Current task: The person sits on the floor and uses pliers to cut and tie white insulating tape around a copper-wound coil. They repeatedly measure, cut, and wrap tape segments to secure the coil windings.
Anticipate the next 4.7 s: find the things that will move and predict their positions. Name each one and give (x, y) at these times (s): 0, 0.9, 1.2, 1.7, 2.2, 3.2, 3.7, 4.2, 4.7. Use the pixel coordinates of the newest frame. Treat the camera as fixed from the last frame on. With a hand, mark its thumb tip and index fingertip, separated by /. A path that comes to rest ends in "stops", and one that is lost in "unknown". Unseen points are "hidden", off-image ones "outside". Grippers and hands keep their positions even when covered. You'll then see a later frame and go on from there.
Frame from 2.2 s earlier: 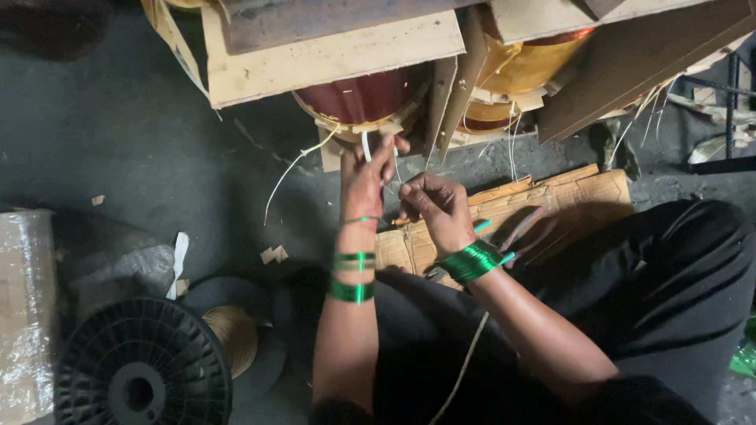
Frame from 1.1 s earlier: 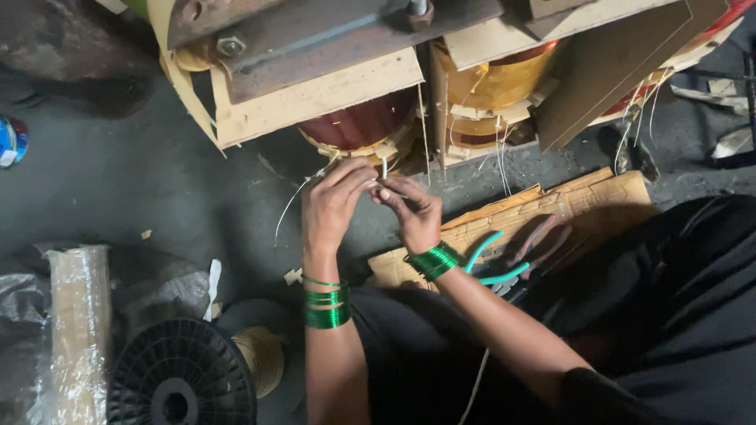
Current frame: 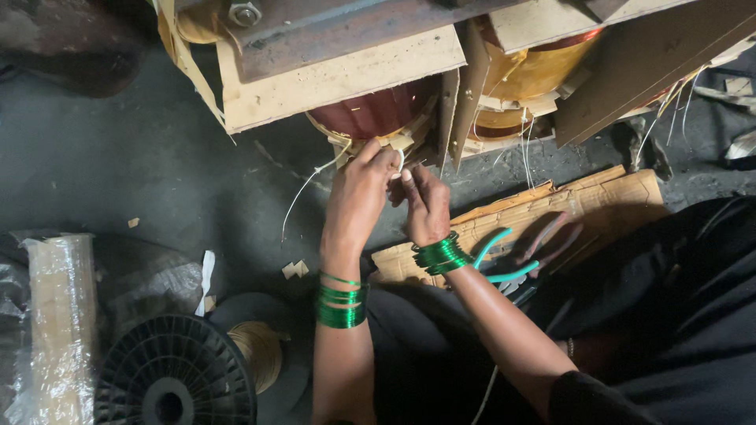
right hand: (404, 172)/(396, 183) (401, 172)/(399, 183) (413, 181)/(423, 178) (398, 180)/(397, 178) (401, 174)/(412, 177) (406, 187)/(411, 178) (406, 187)/(413, 179) (411, 182)/(418, 169) (415, 180)/(423, 163)

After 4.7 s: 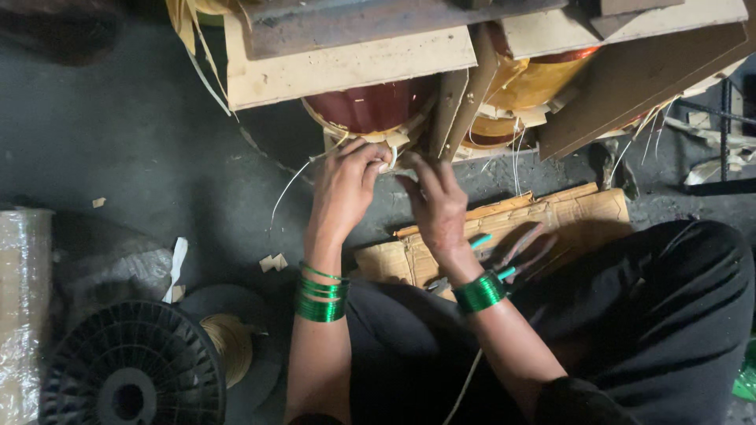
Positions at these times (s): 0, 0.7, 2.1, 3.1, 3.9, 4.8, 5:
teal-handled pliers: (483, 264) (483, 264) (399, 212) (399, 208) (480, 258) (495, 236) (503, 245)
long white insulating sleeve: (465, 385) (465, 385) (465, 385) (465, 385) (465, 385) (480, 351) (477, 312)
left hand: (381, 164)/(385, 159) (382, 163)/(385, 156) (392, 162)/(388, 155) (393, 161)/(389, 154) (383, 165)/(375, 155) (448, 274)/(452, 254) (451, 233)/(451, 218)
right hand: (405, 180)/(414, 164) (399, 173)/(401, 171) (390, 228)/(383, 208) (386, 215)/(382, 201) (471, 263)/(466, 269) (475, 250)/(470, 231) (484, 252)/(482, 231)

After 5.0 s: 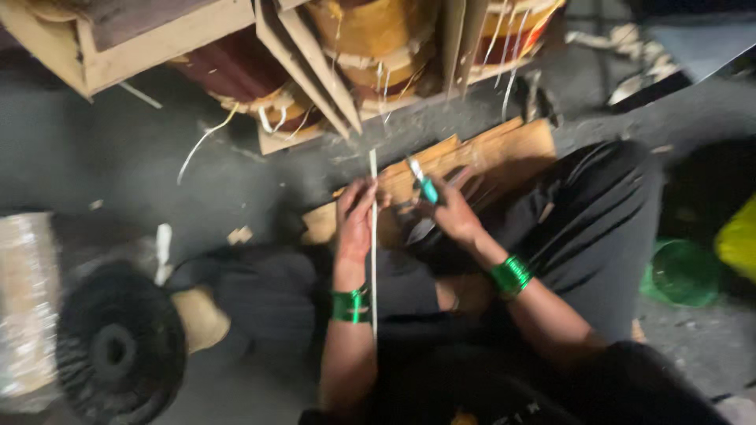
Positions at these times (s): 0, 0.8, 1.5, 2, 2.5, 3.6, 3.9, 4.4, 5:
teal-handled pliers: (428, 189) (429, 206) (420, 228) (434, 239) (431, 242) (416, 219) stops
long white insulating sleeve: (374, 246) (368, 254) (357, 251) (349, 253) (358, 250) (377, 310) stops
short white sleeve piece: hidden hidden hidden hidden hidden (441, 106) (389, 82) hidden hidden
short white sleeve piece: hidden hidden hidden hidden hidden (344, 153) (348, 152) (357, 145) (366, 138)
left hand: (375, 185)/(376, 170) (385, 203)/(395, 167) (372, 201)/(371, 156) (374, 197)/(371, 155) (378, 190)/(369, 150) (350, 147)/(361, 135) (343, 101)/(330, 66) (380, 69)/(383, 73) (387, 77)/(385, 76)
right hand: (414, 198)/(414, 181) (428, 221)/(409, 193) (418, 246)/(406, 225) (423, 261)/(413, 242) (421, 261)/(417, 253) (436, 110)/(437, 101) (390, 79)/(389, 93) (417, 87)/(402, 101) (399, 134)/(392, 131)

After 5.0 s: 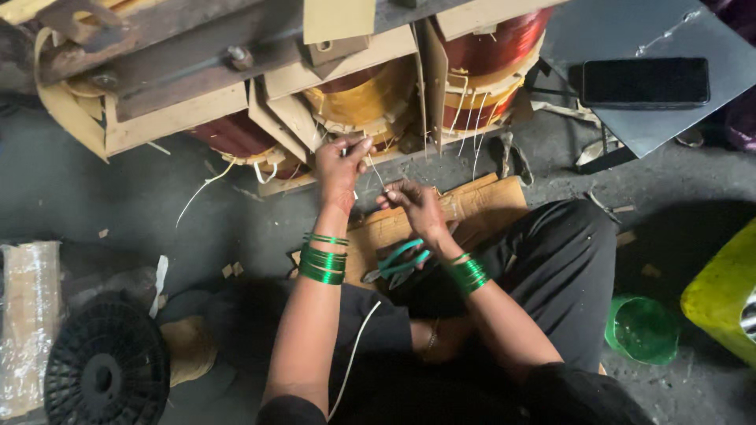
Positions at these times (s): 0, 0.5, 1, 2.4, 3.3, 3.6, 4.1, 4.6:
short white sleeve piece: hidden hidden (373, 193) (361, 151) (356, 146) stops
short white sleeve piece: (352, 189) (349, 189) (348, 189) (339, 206) hidden hidden (360, 226) (411, 165)
left hand: (372, 137)/(371, 135) (365, 142)/(361, 142) (365, 144)/(360, 146) (359, 155)/(363, 149) (351, 129)/(356, 135) (357, 148)/(363, 159) (332, 168)/(357, 152) (376, 157)/(384, 149)
right hand: (382, 187)/(376, 183) (377, 191)/(377, 187) (367, 179)/(366, 173) (370, 171)/(362, 175) (359, 180)/(358, 187) (357, 182)/(359, 187) (360, 193)/(359, 193) (418, 171)/(419, 165)

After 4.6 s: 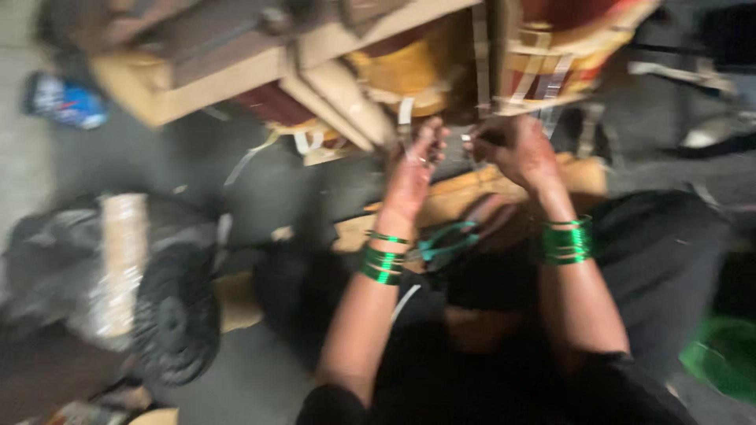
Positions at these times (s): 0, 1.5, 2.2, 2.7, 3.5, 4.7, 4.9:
short white sleeve piece: (467, 139) (441, 156) (436, 122) (434, 128) (432, 125) (430, 109) (428, 112)
left hand: (427, 129)/(438, 120) (428, 134)/(436, 125) (432, 124)/(441, 122) (431, 121)/(431, 126) (424, 120)/(432, 119) (439, 113)/(433, 123) (432, 100)/(421, 108)
right hand: (473, 147)/(476, 140) (439, 137)/(450, 132) (447, 146)/(442, 153) (446, 159)/(449, 166) (443, 155)/(448, 169) (435, 138)/(426, 138) (432, 140)/(426, 137)

